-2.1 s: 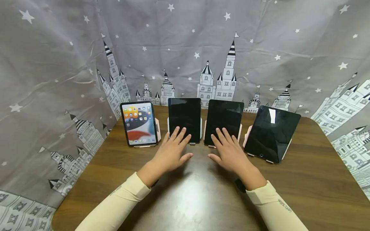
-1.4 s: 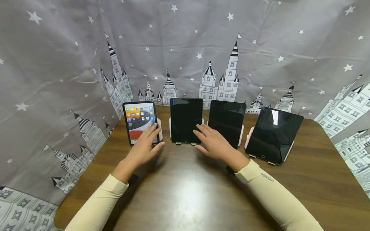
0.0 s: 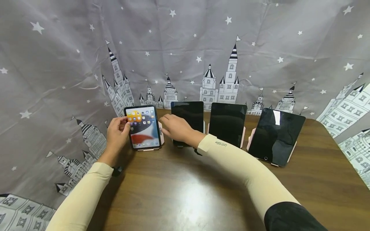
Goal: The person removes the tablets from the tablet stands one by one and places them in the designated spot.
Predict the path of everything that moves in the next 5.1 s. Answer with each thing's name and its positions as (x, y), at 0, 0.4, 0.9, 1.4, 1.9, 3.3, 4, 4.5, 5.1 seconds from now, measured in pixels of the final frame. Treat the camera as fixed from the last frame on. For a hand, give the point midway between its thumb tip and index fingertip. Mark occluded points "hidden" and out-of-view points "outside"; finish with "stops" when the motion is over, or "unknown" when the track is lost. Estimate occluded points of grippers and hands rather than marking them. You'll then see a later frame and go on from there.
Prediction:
small tablet with lit screen: (143, 127) (143, 127) (143, 128) (143, 128) (142, 128) (141, 130) (144, 139) (145, 147) (144, 157)
left hand: (127, 120) (124, 117) (125, 118) (126, 117) (125, 118) (123, 121) (125, 128) (128, 133) (128, 141)
right hand: (160, 125) (159, 121) (157, 117) (156, 116) (156, 115) (156, 117) (161, 126) (162, 133) (162, 142)

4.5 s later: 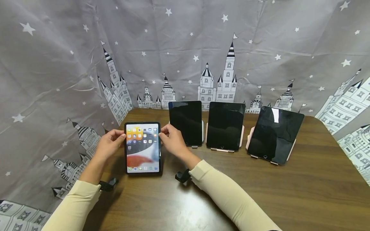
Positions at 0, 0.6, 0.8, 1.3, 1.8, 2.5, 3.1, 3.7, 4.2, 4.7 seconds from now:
small tablet with lit screen: (142, 148) (141, 159) (140, 162) (141, 167) (140, 171) (141, 174) (141, 176) (141, 179) (141, 181) (143, 184)
left hand: (125, 134) (126, 143) (126, 146) (127, 150) (128, 155) (130, 160) (131, 163) (130, 164) (130, 166) (132, 159)
right hand: (160, 133) (160, 143) (160, 146) (160, 151) (160, 156) (162, 159) (163, 161) (162, 164) (162, 165) (162, 161)

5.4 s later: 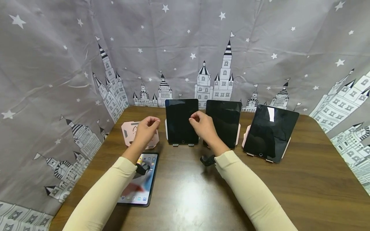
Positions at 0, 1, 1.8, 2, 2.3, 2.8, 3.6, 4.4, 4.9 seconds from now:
black tablet with dark screen: (182, 121) (182, 122) (182, 122) (182, 122) (182, 123) (181, 124) (178, 137) (174, 153) (172, 163)
left hand: (160, 121) (165, 112) (167, 111) (167, 111) (166, 112) (164, 113) (161, 124) (158, 138) (157, 147)
right hand: (191, 118) (198, 108) (198, 108) (198, 109) (199, 109) (197, 110) (195, 121) (192, 135) (191, 145)

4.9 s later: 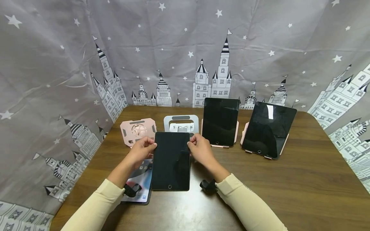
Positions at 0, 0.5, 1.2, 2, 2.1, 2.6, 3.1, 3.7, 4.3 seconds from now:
black tablet with dark screen: (171, 161) (169, 169) (170, 175) (171, 178) stops
left hand: (156, 146) (155, 153) (157, 157) (158, 161) stops
right hand: (189, 143) (189, 153) (191, 158) (192, 160) stops

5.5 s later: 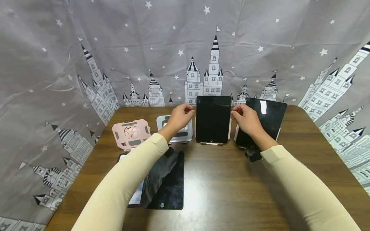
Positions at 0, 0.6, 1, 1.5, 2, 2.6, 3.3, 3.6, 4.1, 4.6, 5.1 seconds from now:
black tablet with dark screen: (213, 119) (213, 120) (213, 120) (214, 121) (214, 120) (211, 125) (208, 138) (209, 144) (208, 154) (206, 163) (205, 171)
left hand: (194, 110) (198, 108) (197, 108) (197, 109) (197, 109) (194, 113) (190, 124) (191, 130) (190, 139) (189, 147) (186, 155)
right hand: (234, 111) (232, 108) (232, 108) (233, 108) (233, 108) (231, 113) (228, 122) (229, 128) (228, 137) (226, 146) (224, 154)

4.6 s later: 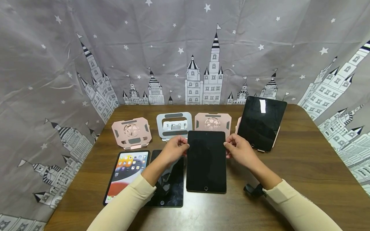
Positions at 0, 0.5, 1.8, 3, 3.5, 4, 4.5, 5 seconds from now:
black tablet with dark screen: (206, 161) (205, 170) (204, 175) stops
left hand: (189, 146) (186, 153) (185, 160) (186, 160) (202, 148) (236, 127) (243, 109) (246, 104)
right hand: (226, 145) (224, 152) (221, 158) (221, 158) (233, 152) (273, 132) (288, 119) (286, 113)

